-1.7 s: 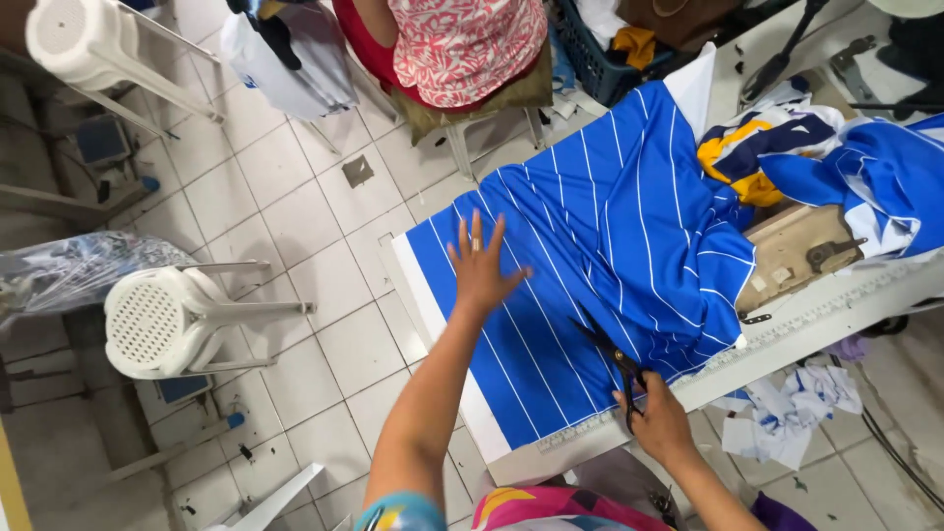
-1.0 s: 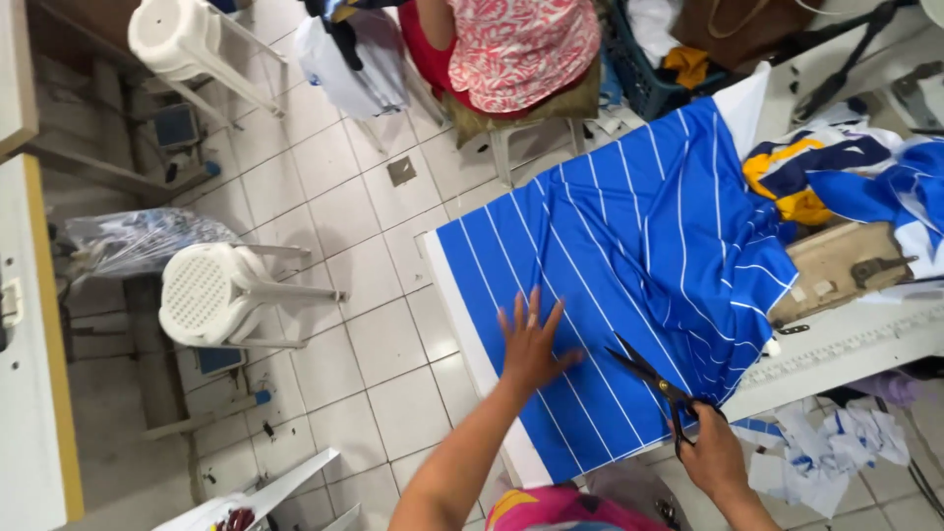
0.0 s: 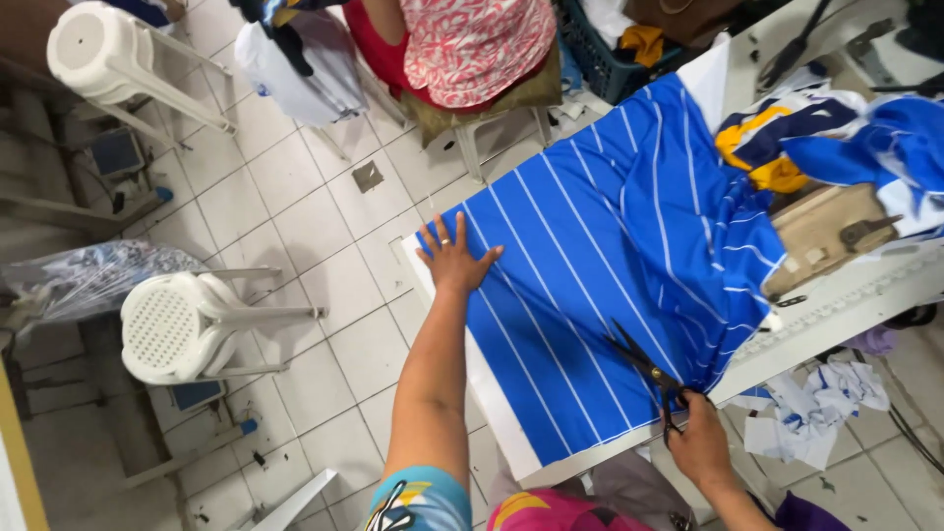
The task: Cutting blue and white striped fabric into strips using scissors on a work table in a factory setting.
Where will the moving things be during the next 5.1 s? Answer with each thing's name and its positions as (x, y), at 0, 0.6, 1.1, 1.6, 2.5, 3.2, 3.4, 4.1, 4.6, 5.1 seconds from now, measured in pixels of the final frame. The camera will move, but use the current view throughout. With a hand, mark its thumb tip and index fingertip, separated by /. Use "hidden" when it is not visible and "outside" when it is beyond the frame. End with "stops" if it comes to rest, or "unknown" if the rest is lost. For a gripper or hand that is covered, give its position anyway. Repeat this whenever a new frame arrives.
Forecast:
black tailor scissors: (658, 378) (661, 374) (617, 530) outside outside (549, 497) (546, 491) (512, 429) (491, 384) (470, 346)
blue fabric with white stripes: (612, 265) (603, 269) (600, 298) (600, 310) (598, 315) (595, 313) (596, 307) (588, 290) stops
left hand: (505, 248)/(460, 214) (509, 447)/(475, 397) outside/(525, 482) outside/(523, 485) outside/(524, 488) outside/(525, 486) outside/(525, 486) outside/(525, 489) (504, 504)/(521, 476) (491, 494)/(518, 482)
right hand: (665, 418)/(681, 396) (655, 419)/(677, 406) outside outside outside (536, 530)/outside (536, 522)/outside (498, 451)/(524, 462) (480, 413)/(506, 422) (457, 364)/(483, 378)

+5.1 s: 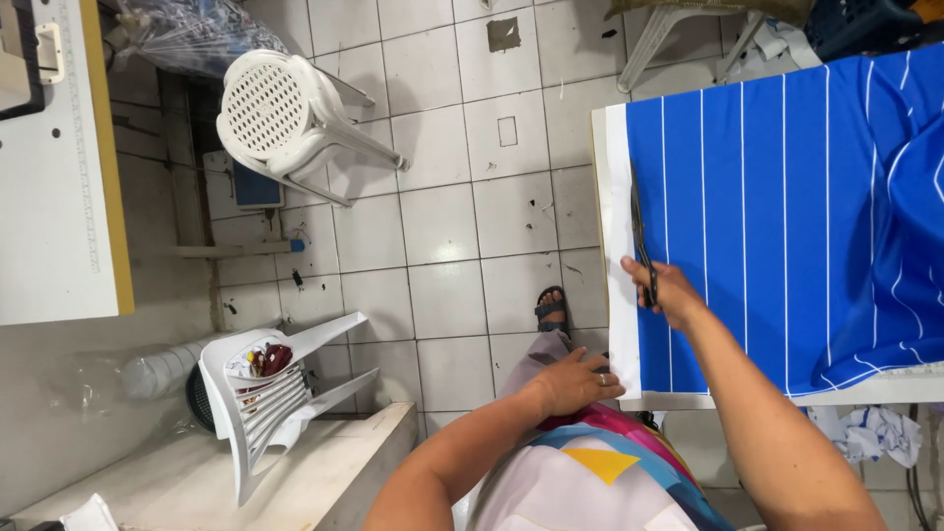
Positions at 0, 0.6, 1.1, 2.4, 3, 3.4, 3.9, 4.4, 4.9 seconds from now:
black tailor scissors: (642, 246) (672, 332) (689, 445) (678, 370) (679, 300) (675, 261) (672, 227) (733, 442) (702, 426)
blue fabric with white stripes: (782, 236) (798, 235) (807, 272) (804, 253) (797, 231) (797, 230) (793, 229) (814, 236) (819, 265)
left hand: (589, 392)/(618, 392) (597, 404)/(618, 367) (630, 441)/(640, 393) (632, 434)/(645, 396) (623, 419)/(644, 393) (618, 406)/(642, 391) (617, 402)/(641, 392) (647, 411)/(661, 374) (658, 436)/(674, 386)
right hand: (621, 259)/(637, 283) (675, 366)/(680, 390) (691, 478)/(687, 493) (656, 393)/(675, 412) (655, 319)/(670, 344) (653, 285)/(671, 307) (649, 254)/(671, 275) (735, 475)/(749, 497) (686, 457)/(689, 468)

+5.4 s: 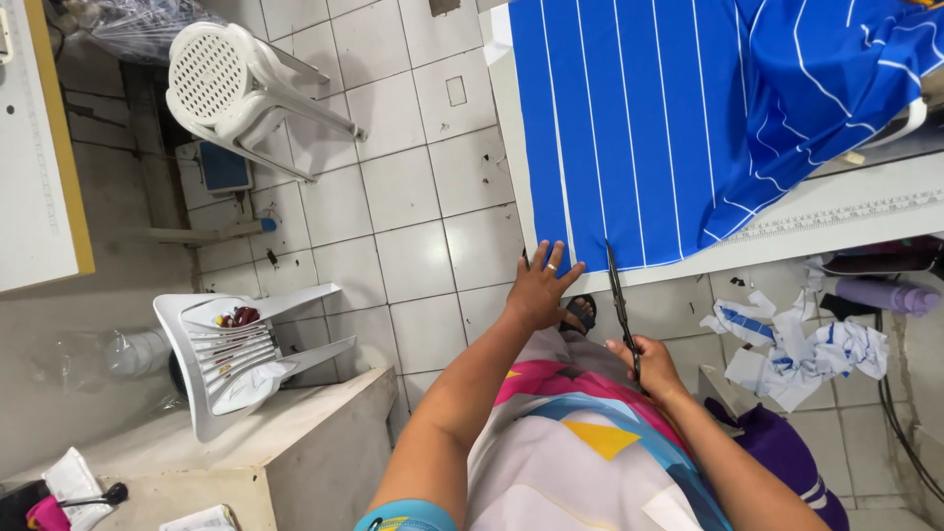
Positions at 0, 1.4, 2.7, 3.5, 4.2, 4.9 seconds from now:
black tailor scissors: (621, 311) (607, 178) (617, 126) (648, 308) (650, 260) (643, 205)
blue fabric with white stripes: (693, 118) (703, 80) (702, 72) (695, 117) (705, 101) (715, 80)
left hand: (568, 316)/(584, 266) (564, 290)/(584, 271) (569, 278)/(585, 270) (596, 318)/(617, 269) (592, 319)/(618, 269) (598, 292)/(618, 271)
right hand: (606, 341)/(621, 360) (583, 201)/(603, 228) (617, 157)/(624, 187) (630, 332)/(639, 347) (623, 287)/(644, 307) (617, 231)/(639, 249)

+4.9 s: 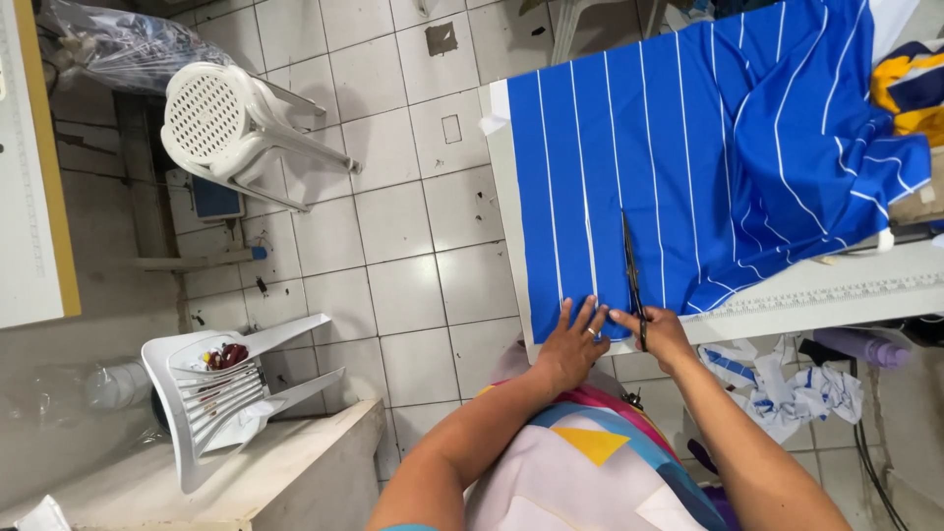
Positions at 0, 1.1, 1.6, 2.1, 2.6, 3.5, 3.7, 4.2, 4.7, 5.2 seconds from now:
black tailor scissors: (633, 282) (627, 219) (624, 185) (633, 209) (690, 399) (668, 347) (667, 321) (660, 274) (655, 236) (658, 205)
blue fabric with white stripes: (701, 170) (701, 155) (697, 156) (699, 161) (686, 195) (688, 190) (687, 183) (694, 178) (697, 167) (703, 158)
left hand: (588, 362)/(608, 341) (588, 336)/(609, 336) (585, 331)/(606, 332) (591, 337)/(612, 330) (622, 369)/(642, 327) (615, 371)/(640, 328) (616, 371)/(641, 330) (613, 361)/(637, 335) (607, 349)/(632, 336) (606, 344)/(633, 334)
right hand: (607, 306)/(628, 323) (604, 248)/(627, 269) (600, 211)/(622, 233) (626, 232)/(638, 264) (693, 431)/(702, 456) (643, 378)/(662, 395) (639, 349)/(659, 373) (635, 301)/(654, 324) (633, 265)/(655, 286) (633, 231)/(655, 253)

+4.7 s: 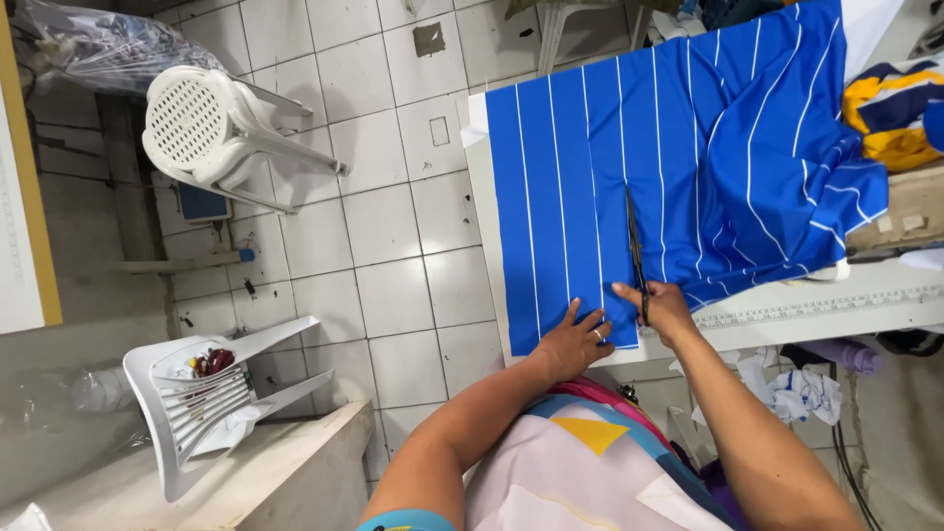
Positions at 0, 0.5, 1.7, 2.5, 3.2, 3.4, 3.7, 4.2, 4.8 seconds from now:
black tailor scissors: (636, 254) (638, 222) (668, 228) (717, 358) (674, 139) (707, 113) (721, 89) (568, 302) (526, 290)
blue fabric with white stripes: (679, 184) (683, 172) (683, 174) (649, 233) (638, 224) (635, 214) (632, 200) (631, 194) (632, 220)
left hand: (588, 363)/(613, 350) (587, 358)/(614, 349) (582, 307)/(579, 258) (615, 404)/(616, 379) (545, 241)/(548, 174) (540, 231)/(528, 160) (533, 223)/(514, 154) (507, 241)/(493, 201) (506, 284)/(503, 280)
right hand: (613, 282)/(635, 303) (614, 248)/(635, 270) (667, 269)/(682, 260) (730, 405)/(736, 388) (660, 192)/(677, 173) (690, 171)/(715, 145) (703, 151)/(728, 125) (560, 330)/(570, 334) (514, 316)/(525, 336)

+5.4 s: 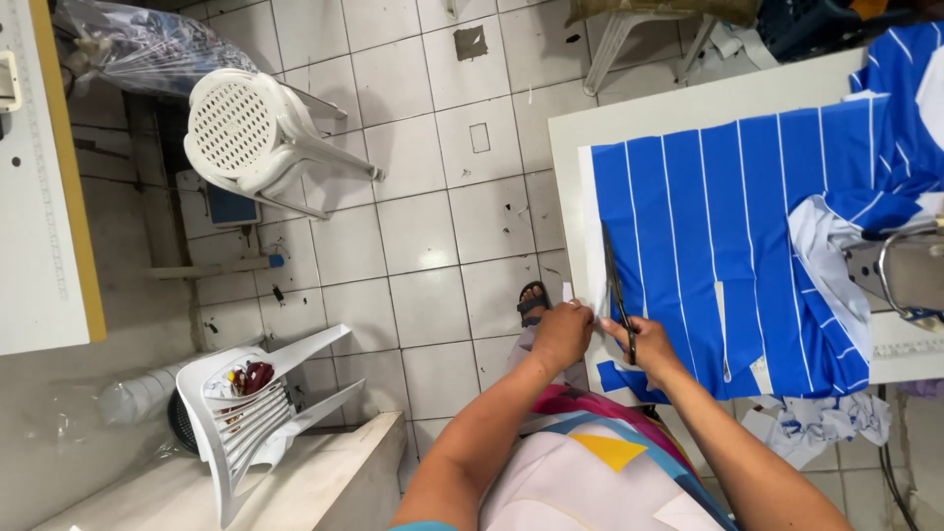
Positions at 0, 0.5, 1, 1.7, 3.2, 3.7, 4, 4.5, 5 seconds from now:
black tailor scissors: (617, 294) (614, 254) (605, 218) (680, 341) (652, 280) (645, 244) (645, 223) (666, 202) (764, 377)
blue fabric with white stripes: (737, 251) (734, 241) (731, 238) (751, 258) (749, 252) (746, 249) (746, 245) (747, 242) (766, 254)
white fabric strip: (592, 251) (592, 248) (593, 249) (543, 265) (552, 276) (552, 276) (552, 276) (552, 276) hidden
left hand: (590, 326)/(587, 323) (591, 326)/(591, 325) (590, 330)/(591, 327) (584, 360)/(574, 324) (625, 390)/(629, 348) (616, 382)/(625, 348) (611, 378)/(625, 346) (629, 378)/(640, 340) (690, 387)/(694, 339)
right hand: (601, 318)/(619, 340) (596, 278)/(616, 302) (586, 243)/(608, 267) (680, 373)/(694, 394) (631, 303)/(649, 326) (623, 271)/(647, 293) (623, 248)/(646, 273) (653, 226)/(670, 252) (770, 414)/(783, 435)

